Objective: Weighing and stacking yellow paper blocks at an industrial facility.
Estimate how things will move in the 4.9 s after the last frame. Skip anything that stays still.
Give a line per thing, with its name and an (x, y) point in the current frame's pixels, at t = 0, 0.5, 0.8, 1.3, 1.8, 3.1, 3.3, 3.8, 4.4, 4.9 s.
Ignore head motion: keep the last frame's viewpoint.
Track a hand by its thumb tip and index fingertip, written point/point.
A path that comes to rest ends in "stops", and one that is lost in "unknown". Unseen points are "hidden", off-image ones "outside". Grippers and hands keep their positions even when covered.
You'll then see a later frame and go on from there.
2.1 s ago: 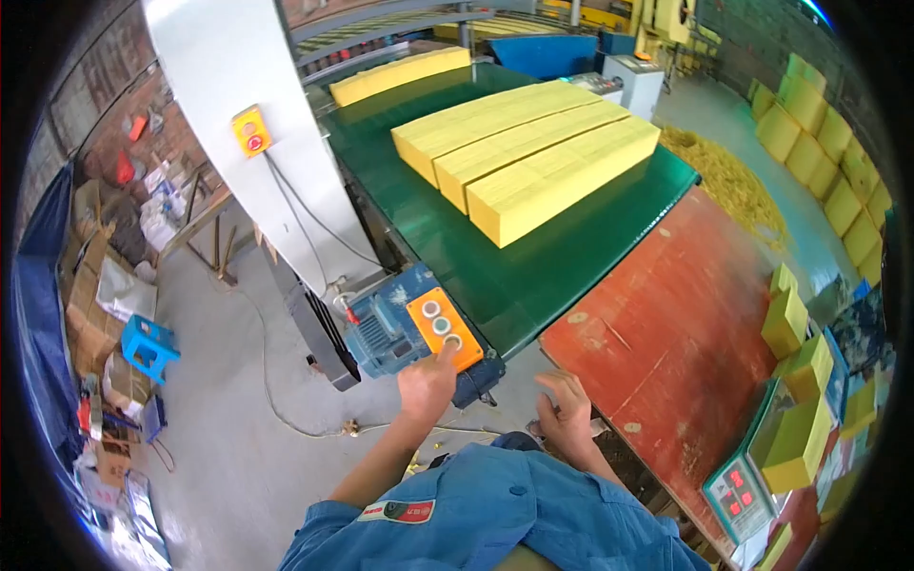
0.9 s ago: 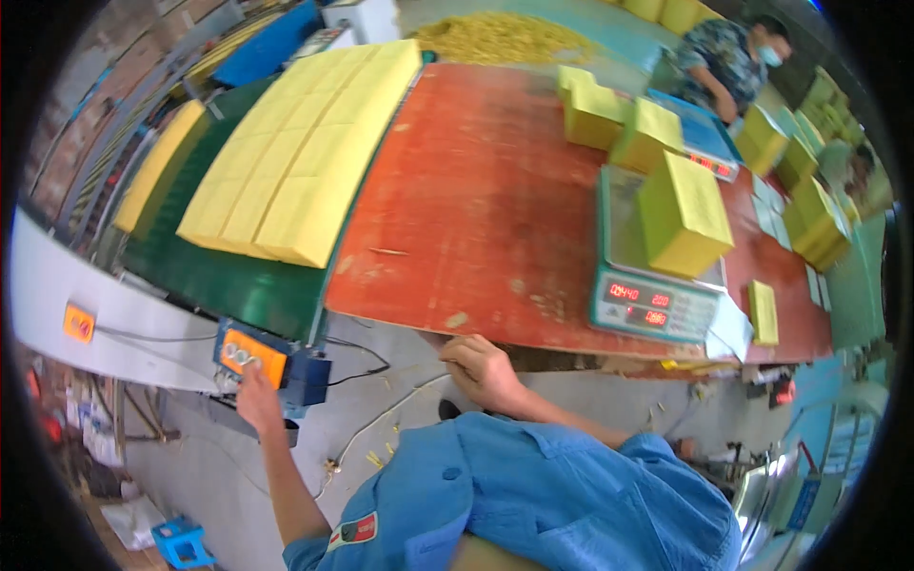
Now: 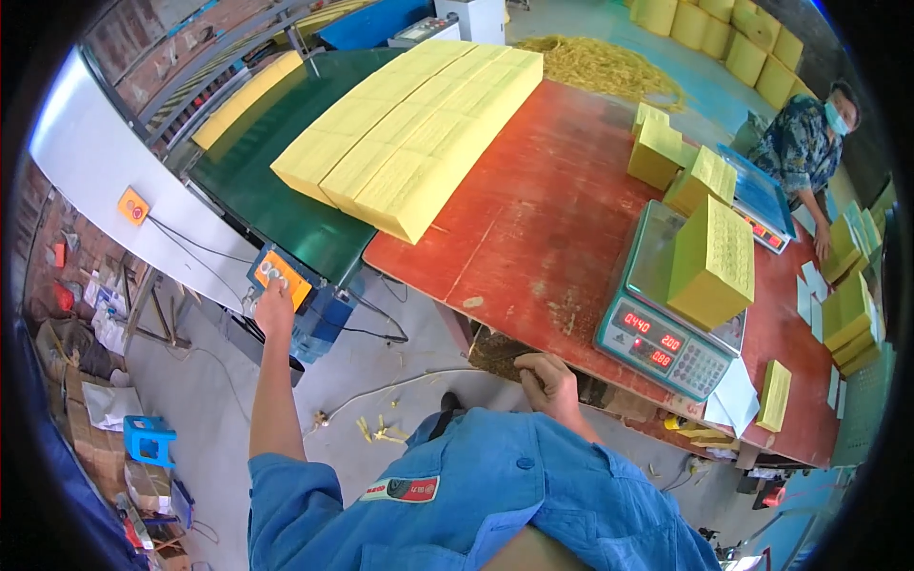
yellow paper block: (404, 200) (404, 200) (404, 200) (428, 190) (467, 228) (498, 306) (507, 312) (728, 213) (755, 222) (751, 226)
left hand: (282, 286)/(280, 285) (282, 293)/(282, 288) (286, 283)/(282, 281) (443, 233)/(437, 208) (460, 278)/(458, 242) (443, 324)/(454, 310) (432, 318)/(455, 313) (656, 206)/(668, 181) (746, 179)/(727, 193) (743, 182)/(720, 194)
right hand: (526, 373)/(522, 365) (496, 350)/(492, 342) (476, 294)/(472, 284) (456, 219)/(456, 201) (483, 215)/(493, 194) (503, 322)/(516, 309) (533, 325)/(531, 328) (750, 247)/(734, 235) (764, 239)/(748, 237) (755, 243)/(739, 237)

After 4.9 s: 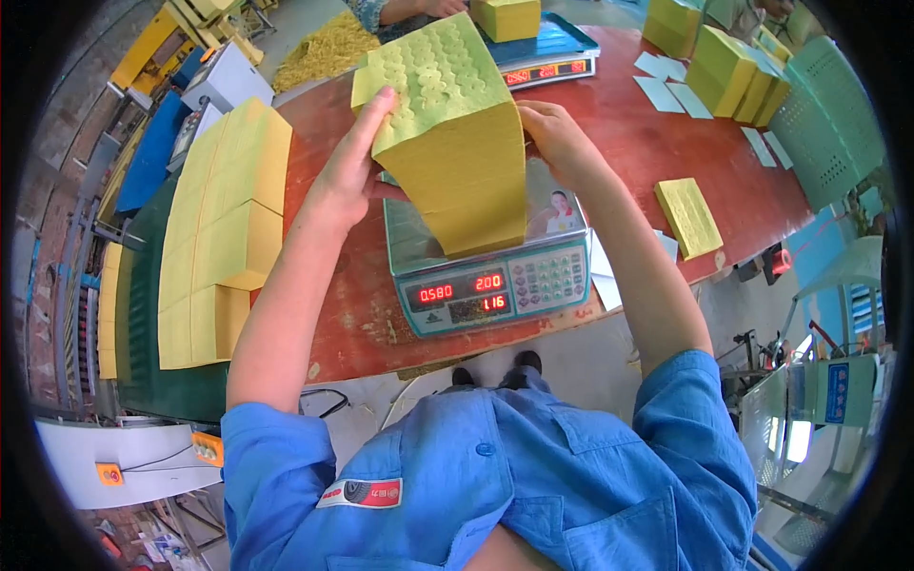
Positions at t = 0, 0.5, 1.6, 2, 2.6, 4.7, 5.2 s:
left hand: (389, 86)/(414, 105) (409, 124)/(420, 121) (365, 342)/(380, 337) (372, 343)/(389, 340) (379, 325)/(396, 325) (404, 106)/(403, 103) (331, 207)/(340, 201)
right hand: (508, 109)/(489, 117) (530, 101)/(509, 106) (578, 326)/(561, 308) (559, 358)/(544, 343) (538, 346)/(525, 337) unknown

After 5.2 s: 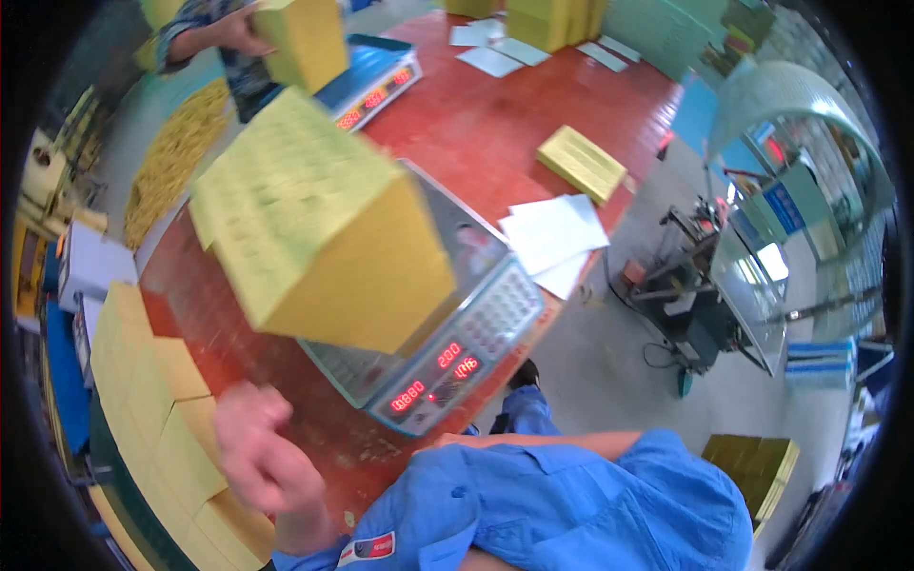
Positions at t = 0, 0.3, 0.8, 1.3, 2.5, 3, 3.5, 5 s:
thin sheaf of yellow paper: hidden hidden (584, 167) (582, 166) (593, 219) (604, 250) (476, 344) (293, 158)
left hand: (271, 414)/(275, 402) (596, 295)/(600, 275) (614, 205)/(607, 188) (607, 197)/(603, 194) (586, 261)/(562, 245) (579, 326)/(558, 298) (443, 447)/(446, 431) (243, 234)/(264, 268)

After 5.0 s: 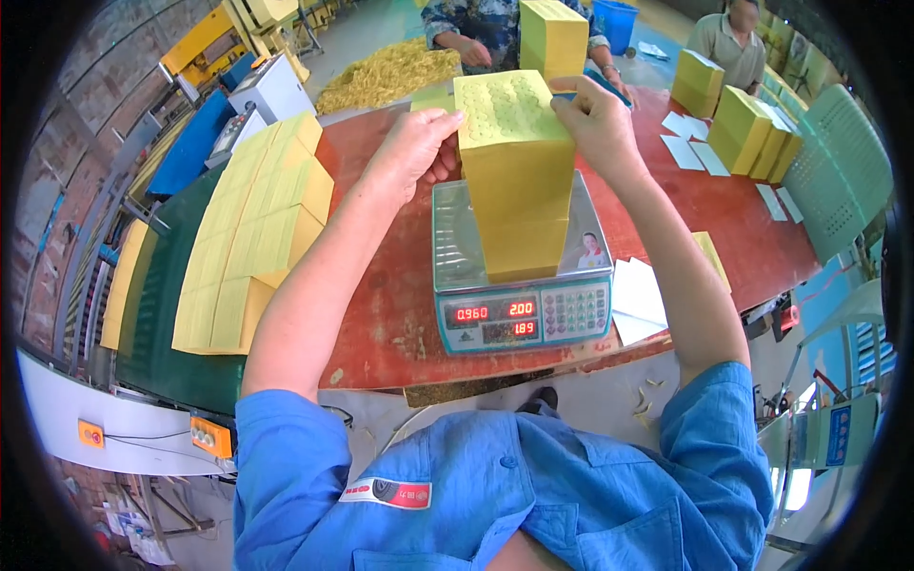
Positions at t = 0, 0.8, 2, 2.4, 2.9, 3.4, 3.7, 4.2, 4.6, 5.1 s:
yellow paper block: (514, 157) (514, 157) (500, 194) (546, 196) (745, 196) (792, 172) (801, 171) (798, 172) (809, 174) (809, 174)
yellow paper block: (521, 243) (521, 243) (526, 277) (567, 270) (745, 248) (793, 214) (801, 212) (790, 207) (794, 198) (794, 198)
thin sheaf of yellow paper: (510, 107) hidden (500, 151) (567, 157) (789, 176) (813, 161) (815, 161) (811, 157) (825, 161) hidden
left hand: (463, 118)/(460, 143) (364, 213)/(376, 247) (465, 154)/(477, 172) (495, 167)/(517, 179) (738, 175)/(737, 182) (804, 165)/(798, 173) (815, 168)/(801, 172) (814, 169)/(798, 172) (802, 190)/(779, 179) (710, 206)/(704, 209)
right hand: (557, 107)/(557, 89) (602, 192)/(590, 177) (589, 261)/(576, 258) (606, 277)/(578, 278) (766, 242)/(751, 239) (805, 209)/(796, 206) (809, 202)/(800, 198) (806, 216)/(802, 217) (803, 223)/(804, 221) (795, 180)/(793, 173)

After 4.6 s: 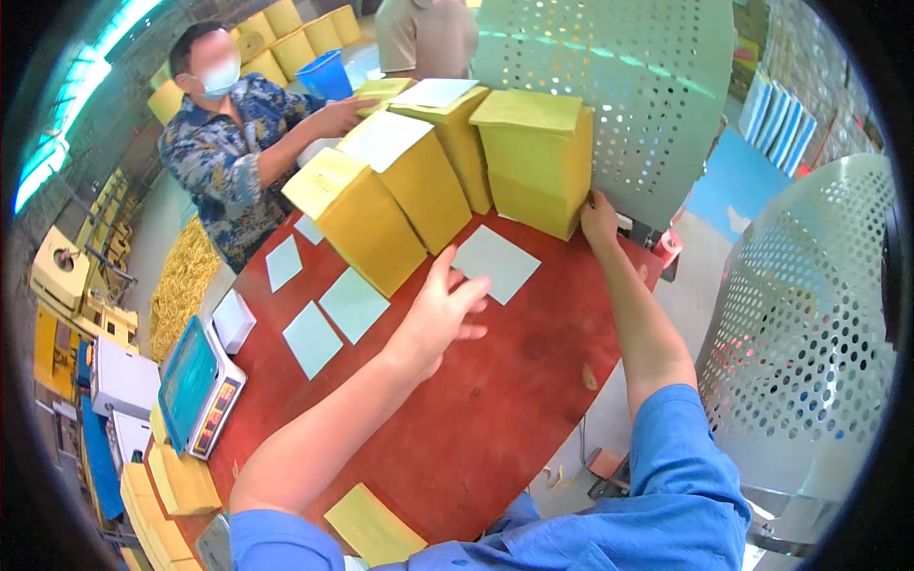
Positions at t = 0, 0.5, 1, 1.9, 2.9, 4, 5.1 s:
yellow paper block: (168, 549) (168, 549) (168, 549) (168, 549) (168, 549) (168, 549) outside
left hand: (479, 275)/(444, 258) (284, 536)/(296, 520) outside outside outside outside outside
right hand: (584, 199)/(586, 188) (465, 246)/(453, 236) outside outside outside outside outside

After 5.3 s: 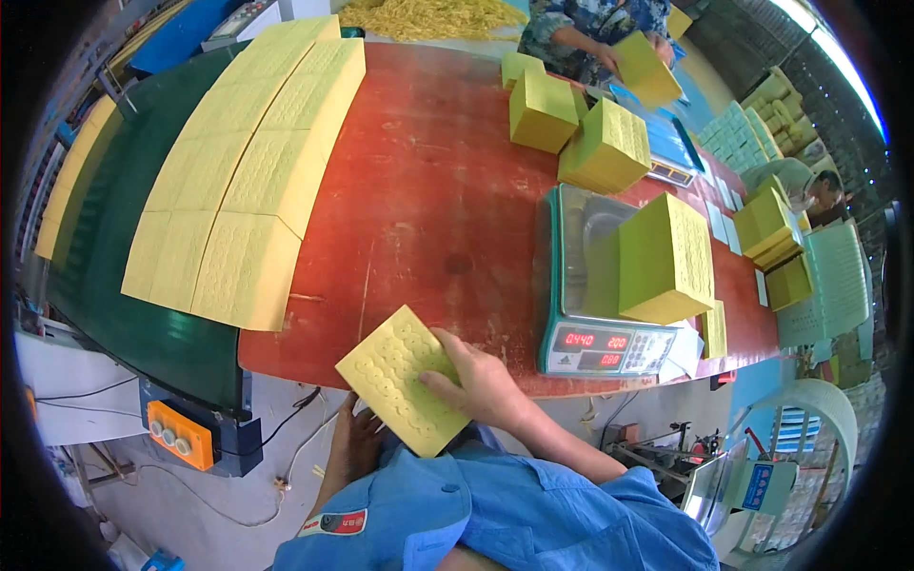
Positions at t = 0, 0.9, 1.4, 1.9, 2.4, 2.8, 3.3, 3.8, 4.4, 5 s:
yellow paper block: (407, 380) (565, 221) (671, 199) (692, 225) (683, 215) (687, 241) stops
left hand: (348, 411)/(361, 391) (595, 316)/(598, 273) (724, 185)/(708, 186) (721, 194)/(689, 187) (663, 191)/(649, 193) (619, 202)/(601, 184) (546, 348)/(546, 328) (563, 321)/(564, 309) (646, 323)/(644, 333) (708, 360)/(713, 350)
right hand: (427, 377)/(441, 329) (724, 281)/(688, 251) (724, 221)/(702, 217) (719, 232)/(698, 227) (698, 213)/(674, 199) (711, 233)/(682, 211) (724, 329)/(691, 305) (716, 324)/(686, 304) (695, 357)/(683, 349) (712, 398)/(710, 393)

